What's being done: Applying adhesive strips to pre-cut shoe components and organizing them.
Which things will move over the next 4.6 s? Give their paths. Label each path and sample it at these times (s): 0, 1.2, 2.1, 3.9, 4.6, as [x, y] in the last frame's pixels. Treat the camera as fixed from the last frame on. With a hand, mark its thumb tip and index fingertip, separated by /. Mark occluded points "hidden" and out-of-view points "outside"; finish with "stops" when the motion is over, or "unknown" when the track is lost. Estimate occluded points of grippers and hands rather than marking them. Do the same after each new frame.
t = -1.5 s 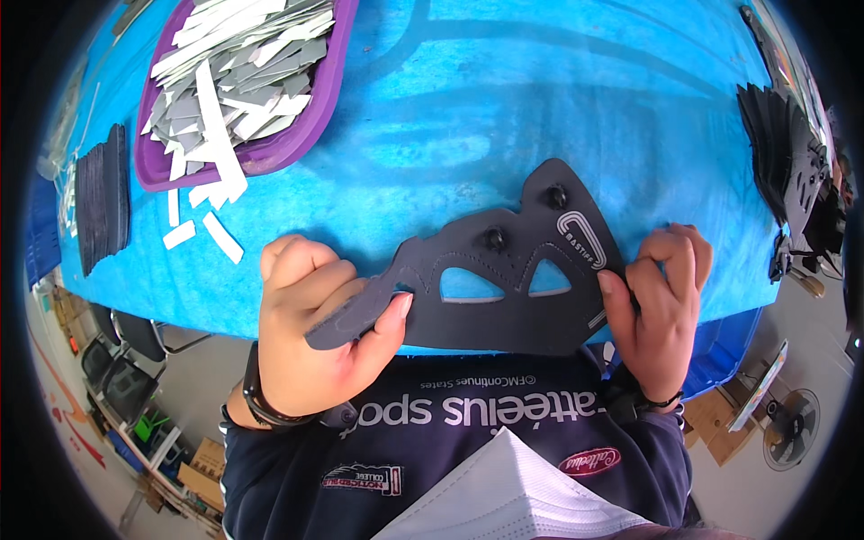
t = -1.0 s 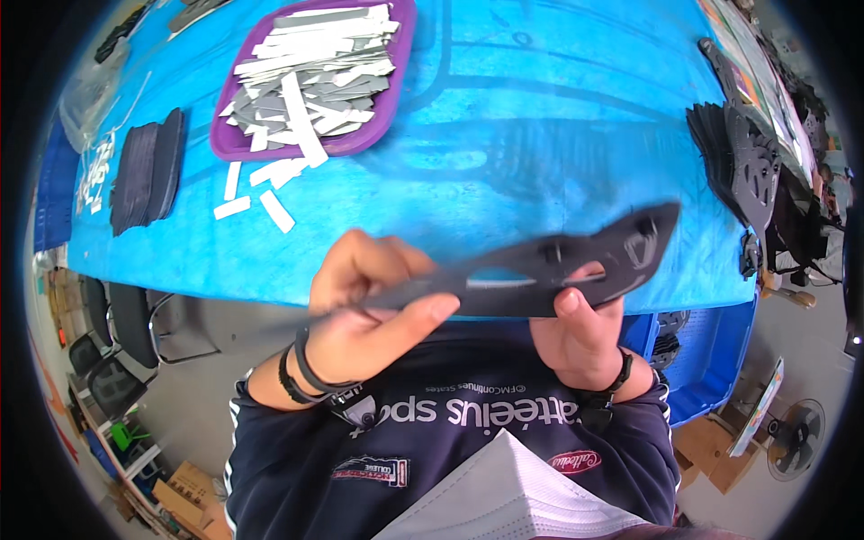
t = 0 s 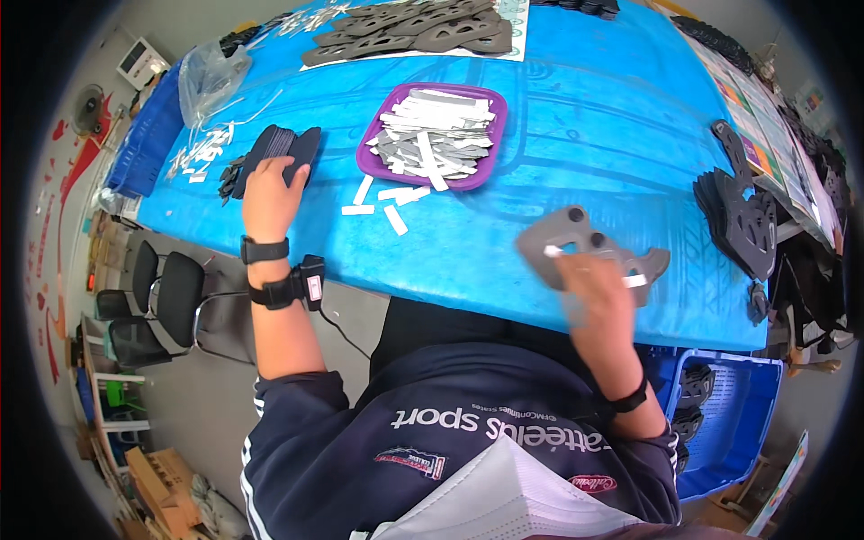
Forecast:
black shoe panel with cutouts and logo: [591, 256] [549, 257] stops
white-backed oblong fabric liner: [302, 155] [500, 272] [555, 302] [550, 283] [548, 268]
left hand: [297, 161]/[283, 158] [533, 302]/[545, 292] [497, 307]/[505, 276] [506, 321]/[525, 275] [491, 306]/[515, 249]
right hand: [566, 289]/[576, 254] [569, 327]/[596, 273] [595, 338]/[602, 305] [574, 326]/[575, 284] [578, 323]/[592, 267]

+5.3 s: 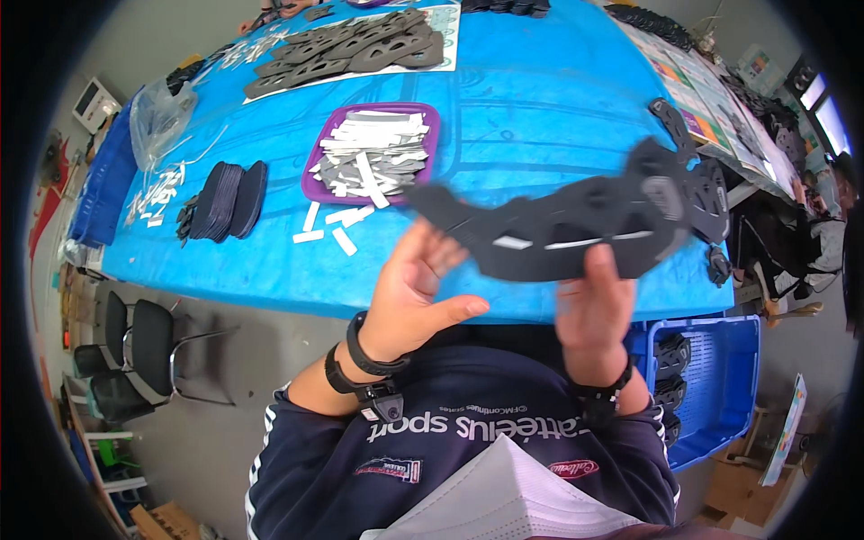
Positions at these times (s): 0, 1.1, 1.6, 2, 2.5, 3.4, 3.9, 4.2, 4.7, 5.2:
black shoe panel with cutouts and logo: [567, 227] [711, 195] [688, 193] [682, 190] [661, 230] [766, 375] [713, 349] [711, 346] [706, 345] [704, 346]
stack of black shoe panels: [709, 200] [709, 200] [678, 197] [677, 196] [669, 243] [756, 377] [706, 353] [704, 350] stops
left hand: [482, 306]/[448, 204] [607, 259]/[628, 171] [666, 198]/[650, 164] [665, 209]/[665, 179] [646, 296]/[662, 258] [532, 290]/[540, 218] [459, 298]/[463, 264] [456, 298]/[460, 265] [459, 295]/[461, 259] [460, 301]/[467, 266]
right hand: [596, 249]/[607, 201] [726, 217]/[727, 219] [704, 211]/[725, 218] [703, 207]/[734, 209] [682, 270]/[695, 229] [757, 380]/[762, 380] [710, 358]/[704, 361] [705, 356]/[697, 358] stops

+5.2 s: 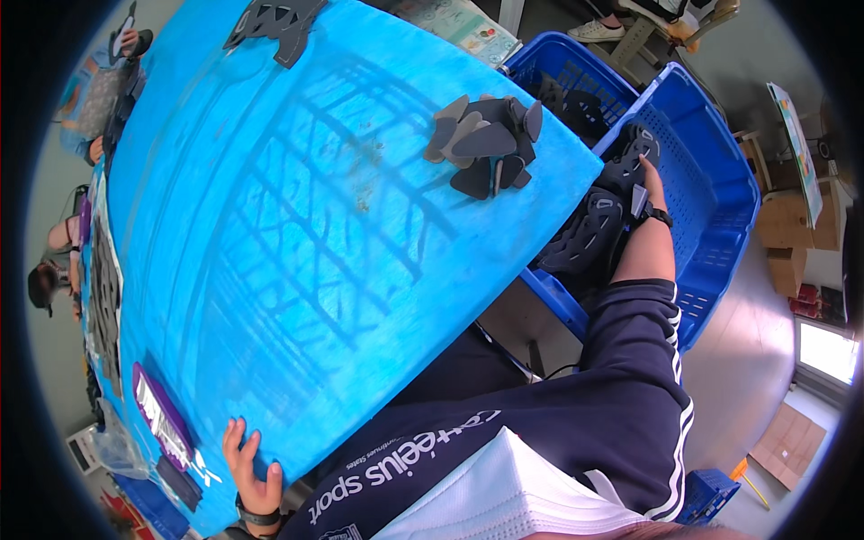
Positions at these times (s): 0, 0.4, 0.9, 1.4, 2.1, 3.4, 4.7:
black shoe panel with cutouts and logo: [629, 157] [636, 159] [624, 189] stops
stack of black shoe panels: [625, 163] [632, 166] [622, 200] stops
bunch of gray shoe panels: hidden hidden hidden hidden hidden [107, 280] [73, 281]
left hand: [274, 463]/[255, 433] [280, 456]/[263, 428] [248, 506]/[230, 497] [136, 464]/[117, 451] [129, 329]/[119, 300] [120, 316]/[111, 287] [62, 320]/[58, 301]
right hand: [638, 151]/[629, 156] [649, 154]/[637, 155] [710, 136]/[729, 140] [253, 459]/[233, 457] [193, 323]/[193, 314] [194, 337]/[194, 323] [185, 325]/[187, 319]

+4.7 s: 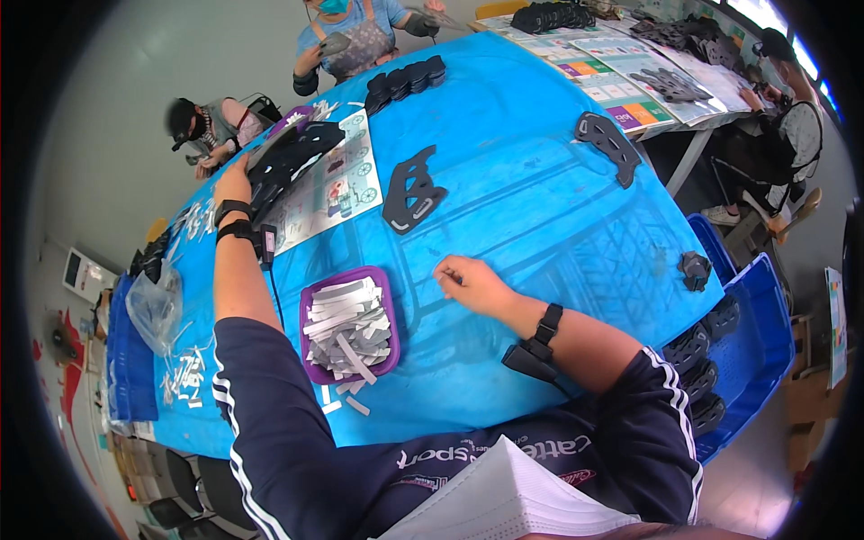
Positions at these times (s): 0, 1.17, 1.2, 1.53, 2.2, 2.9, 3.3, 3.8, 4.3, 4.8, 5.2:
bunch of gray shoe panels: [290, 155] [570, 229] [576, 235] [595, 247] [588, 256] stops
black and gray shoe panel: [410, 192] [410, 192] [410, 192] [410, 192] [418, 184] [513, 178] [562, 222] stops
bunch of gray shoe panels: hidden [371, 181] [371, 181] [371, 181] [371, 181] [371, 181] [371, 181] [348, 167] [316, 152] [289, 114] [283, 168]
left hand: [238, 167]/[245, 151] [512, 236]/[529, 211] [518, 242]/[536, 216] [527, 252]/[554, 235] [410, 224]/[396, 187] [462, 161]/[463, 168] [410, 197]/[395, 162] [354, 209]/[345, 170] [299, 167]/[295, 163] [243, 127]/[240, 116] [241, 175]/[253, 159]
right hand: [440, 277]/[438, 274] [440, 319]/[427, 306] [438, 321]/[423, 307] [427, 321]/[420, 310] [435, 327]/[424, 318] [435, 326]/[424, 318] [441, 327]/[429, 318] [443, 330]/[430, 321] unknown

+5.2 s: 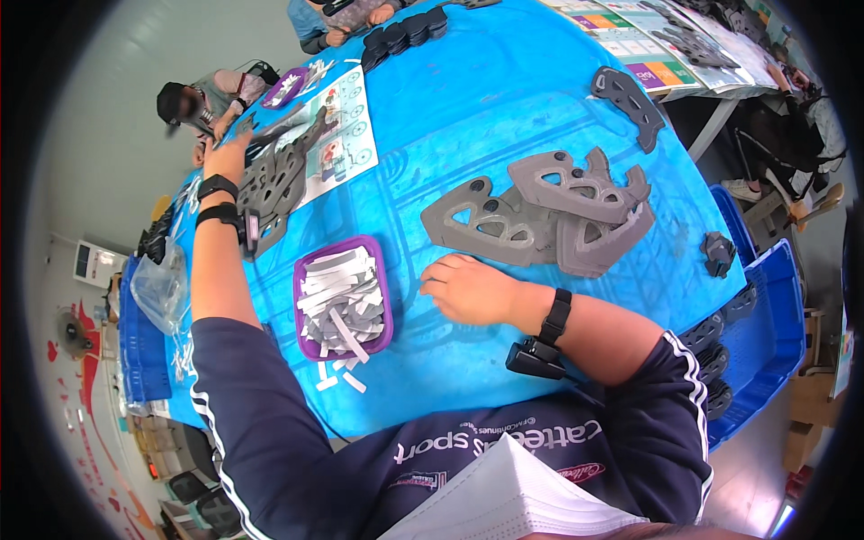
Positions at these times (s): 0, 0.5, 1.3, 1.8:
bunch of gray shoe panels: [270, 138] [288, 167] [237, 216] [225, 229]
left hand: [232, 148]/[243, 130] [250, 189]/[255, 180] [285, 206]/[285, 203] [283, 211]/[284, 209]
right hand: [442, 300]/[427, 292] [441, 297]/[429, 288] [341, 178]/[316, 160] [317, 197]/[304, 184]

